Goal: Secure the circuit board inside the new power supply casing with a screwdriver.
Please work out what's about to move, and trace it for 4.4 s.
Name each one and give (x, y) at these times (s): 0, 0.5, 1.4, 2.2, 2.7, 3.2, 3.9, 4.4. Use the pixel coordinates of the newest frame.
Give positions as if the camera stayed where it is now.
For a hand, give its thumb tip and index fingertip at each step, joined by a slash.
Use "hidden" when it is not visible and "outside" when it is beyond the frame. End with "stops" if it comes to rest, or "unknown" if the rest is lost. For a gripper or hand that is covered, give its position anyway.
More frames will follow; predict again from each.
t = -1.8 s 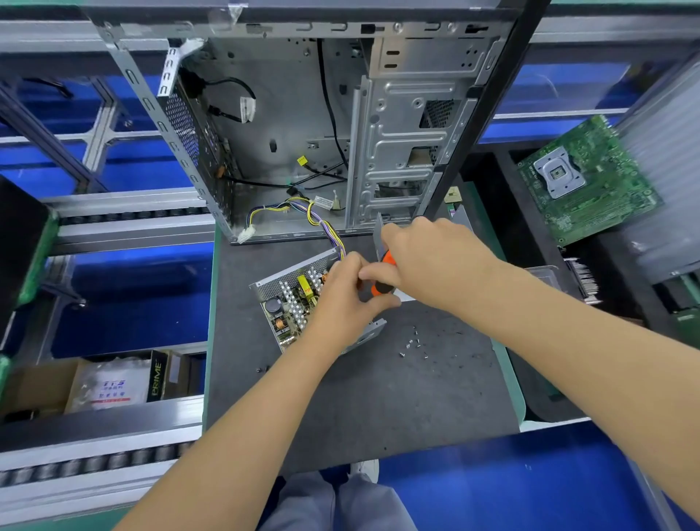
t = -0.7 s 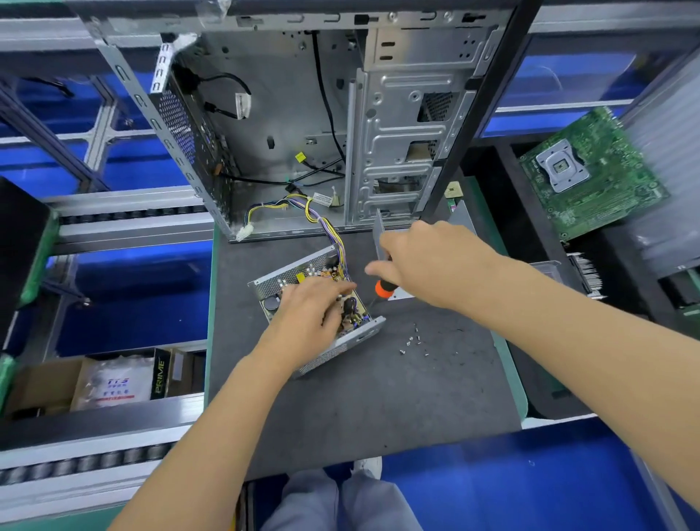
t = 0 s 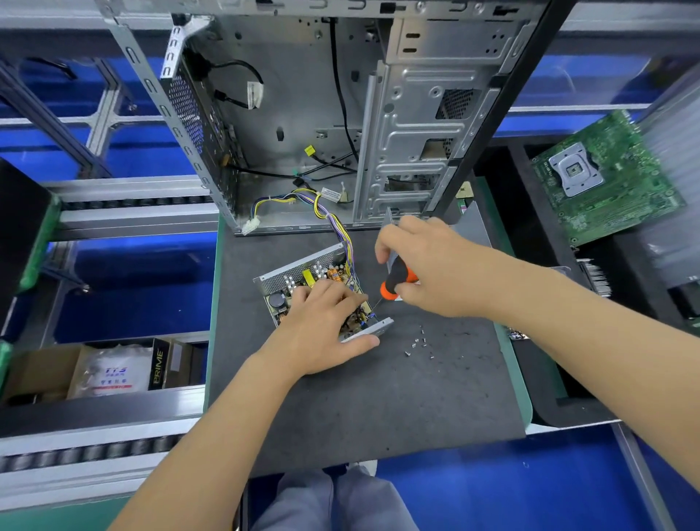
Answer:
orange and black screwdriver: (390, 288) (391, 286) (406, 288) (414, 290) (414, 288) (413, 289) (391, 285) (404, 287)
left hand: (375, 338)/(363, 296) (382, 348)/(371, 314) stops
right hand: (395, 284)/(380, 258) (388, 274)/(385, 243) (406, 258)/(427, 252) (420, 259)/(440, 260) (420, 260)/(440, 261) (413, 260)/(437, 253) (381, 277)/(391, 255) (404, 272)/(419, 259)

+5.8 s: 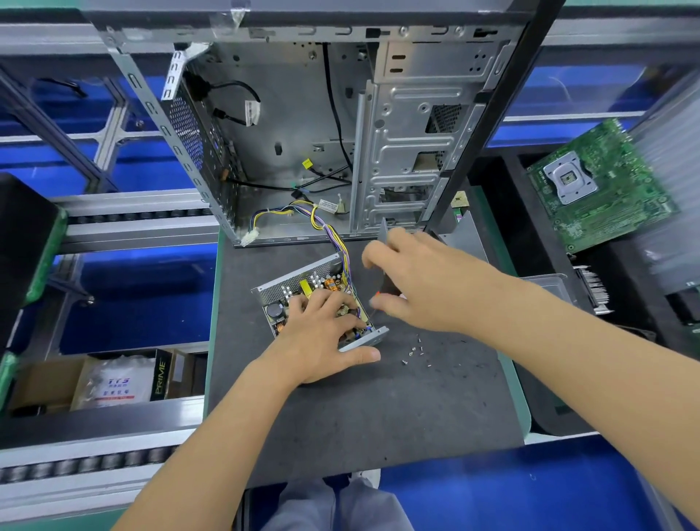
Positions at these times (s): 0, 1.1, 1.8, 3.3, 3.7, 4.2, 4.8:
orange and black screwdriver: (387, 290) (390, 299) (400, 290) (406, 271) (393, 280) (329, 319) (299, 338)
left hand: (378, 349)/(364, 324) (378, 349)/(365, 323) (377, 349)/(366, 322) (252, 363)/(257, 337) (258, 371)/(253, 339) (285, 361)/(283, 359) (289, 370)/(287, 364)
right hand: (368, 294)/(374, 260) (374, 285)/(374, 258) (399, 285)/(405, 266) (419, 254)/(428, 251) (407, 261)/(417, 260) (336, 311)/(345, 298) (295, 338)/(301, 322)

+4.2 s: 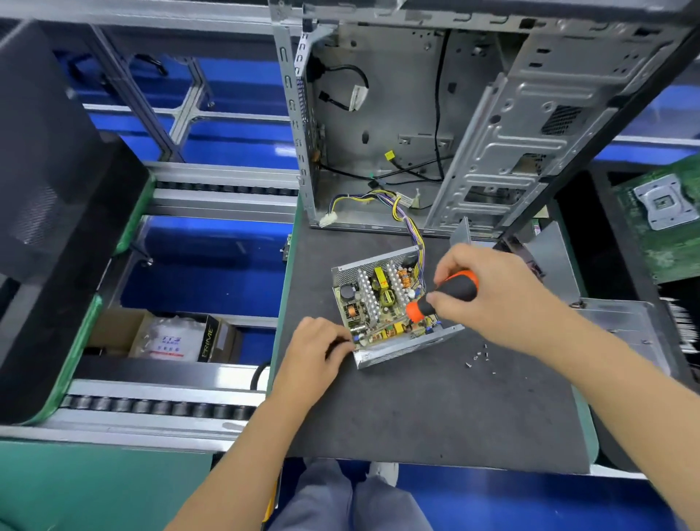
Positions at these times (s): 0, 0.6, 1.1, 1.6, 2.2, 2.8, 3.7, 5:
orange and black screwdriver: (422, 307) (388, 320) hidden hidden hidden hidden (337, 334) (361, 333)
left hand: (352, 343)/(350, 340) (353, 352)/(352, 346) (343, 348)/(344, 354) (347, 349)/(344, 351) (349, 350)/(346, 361) (355, 349)/(349, 349) (352, 348)/(344, 356) (358, 344)/(351, 344)
right hand: (429, 299)/(441, 288) (384, 320)/(393, 305) (362, 307)/(343, 298) (341, 296)/(325, 298) (345, 296)/(338, 290) (345, 290)/(348, 285) (324, 327)/(325, 302) (358, 314)/(349, 314)

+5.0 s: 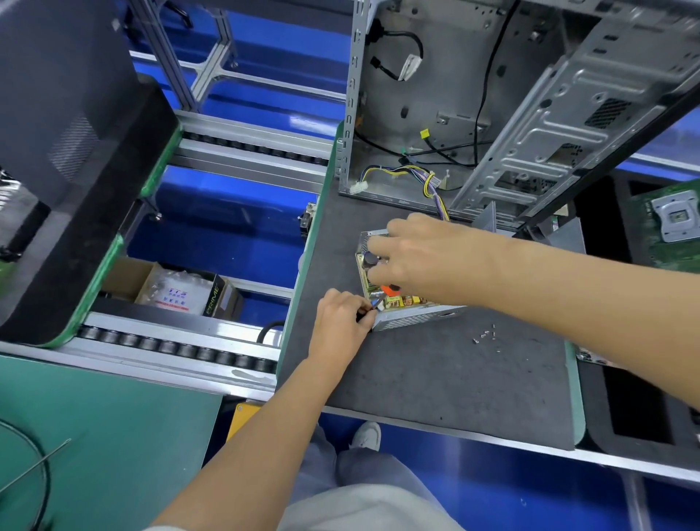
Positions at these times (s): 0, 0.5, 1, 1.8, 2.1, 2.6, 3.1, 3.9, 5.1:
orange and black screwdriver: (390, 290) (367, 284) (385, 292) (389, 285) (393, 287) (401, 287) (401, 279) (406, 281) hidden
left hand: (374, 309)/(368, 309) (365, 312)/(361, 322) (374, 311)/(368, 306) (373, 313)/(366, 306) (372, 313)/(365, 306) (372, 315)/(364, 307) (371, 310)/(365, 304) (371, 312)/(365, 307) (369, 316)/(362, 310)
right hand: (390, 272)/(380, 272) (362, 289)/(347, 272) (367, 260)/(379, 246) (393, 265)/(375, 246) (391, 274)/(379, 249) (379, 286)/(402, 257) (400, 263)/(397, 253) (405, 265)/(406, 257) (360, 284)/(350, 270)

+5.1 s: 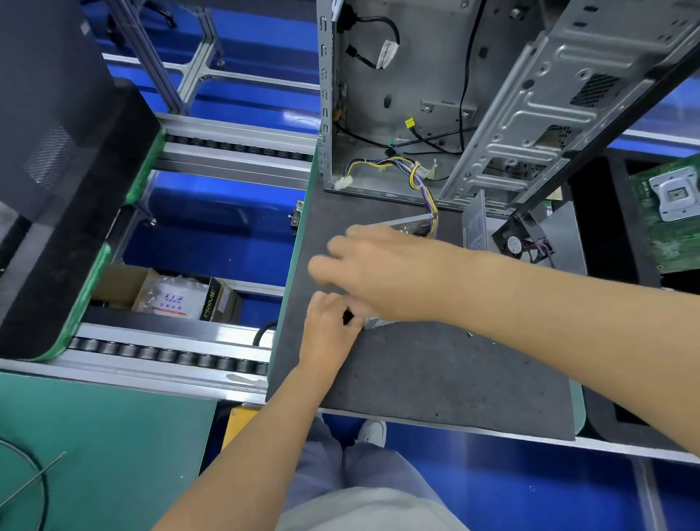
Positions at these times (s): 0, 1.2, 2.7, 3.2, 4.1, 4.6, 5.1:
orange and black screwdriver: hidden (381, 282) (369, 217) (361, 219) (362, 217) (364, 208) (359, 219)
left hand: (359, 313)/(352, 308) (362, 314)/(356, 307) (345, 262)/(344, 256) (346, 263)/(345, 255) (380, 223)/(367, 207) (376, 222)/(374, 201) (377, 223)/(364, 210)
right hand: (341, 284)/(330, 270) (370, 269)/(375, 251) (358, 206)/(368, 199) (347, 204)/(363, 196) (349, 194)/(378, 174) (358, 214)/(352, 184) (352, 200)/(365, 178)

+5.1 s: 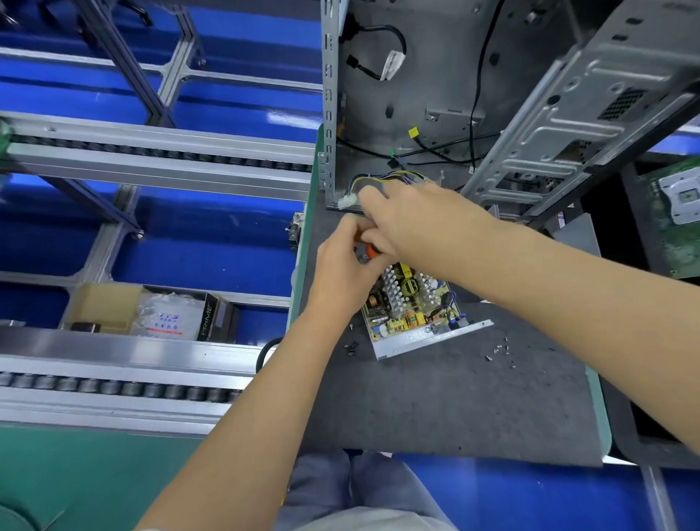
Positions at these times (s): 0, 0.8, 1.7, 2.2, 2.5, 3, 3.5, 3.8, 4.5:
orange and black screwdriver: (373, 251) (389, 232) (380, 249) (380, 252) (377, 248) (377, 247) (379, 247) (372, 249) (377, 254)
left hand: (391, 252)/(378, 240) (390, 254)/(381, 231) (399, 278)/(360, 222) (354, 296)/(343, 276) (350, 286)/(348, 282) stops
right hand: (366, 233)/(379, 207) (368, 251)/(377, 209) (370, 237)/(375, 210) (372, 238)/(394, 205) (377, 236)/(373, 216) (388, 238)/(367, 216) (394, 243)/(370, 221) (371, 248)/(352, 213) (373, 236)/(380, 215)

